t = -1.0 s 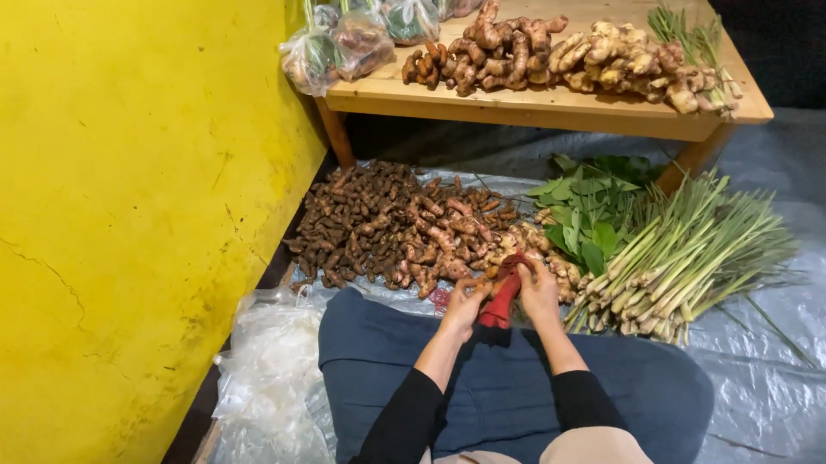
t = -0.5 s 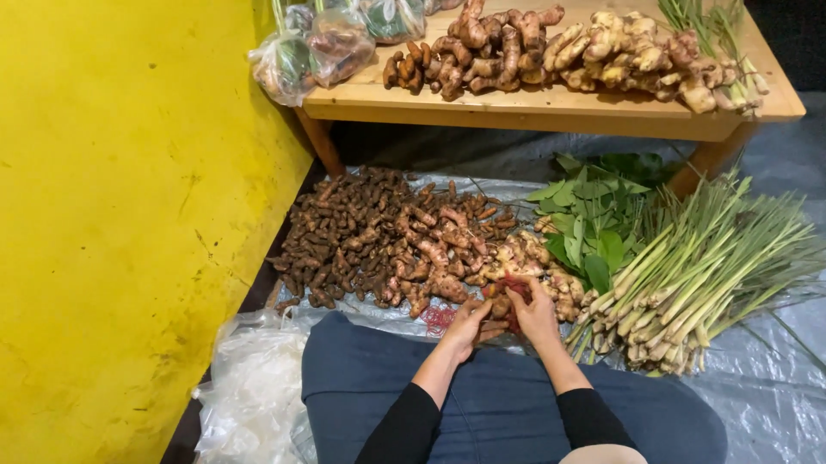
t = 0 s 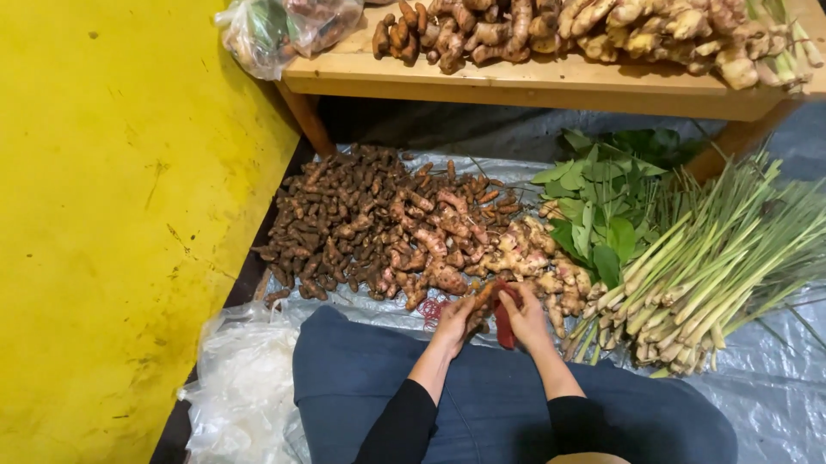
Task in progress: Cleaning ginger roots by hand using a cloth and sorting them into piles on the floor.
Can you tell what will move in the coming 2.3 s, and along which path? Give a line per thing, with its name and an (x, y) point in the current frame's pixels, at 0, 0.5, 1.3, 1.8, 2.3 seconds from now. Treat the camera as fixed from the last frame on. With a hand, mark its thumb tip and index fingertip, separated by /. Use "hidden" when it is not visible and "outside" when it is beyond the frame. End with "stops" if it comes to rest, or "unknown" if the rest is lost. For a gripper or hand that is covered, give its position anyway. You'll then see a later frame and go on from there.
red cleaning cloth: (506, 314) (498, 295) (484, 302) (502, 296) (494, 299)
small orange-brown root: (481, 302) (487, 322) (473, 317) (474, 300) (474, 321)
left hand: (472, 296)/(477, 299) (488, 311)/(491, 313) (483, 310)/(479, 305) (464, 293)/(475, 299) (472, 300)/(477, 313)
right hand: (497, 296)/(497, 288) (488, 295)/(490, 286) (486, 305)/(479, 291) (526, 281)/(518, 269) (478, 305)/(487, 285)

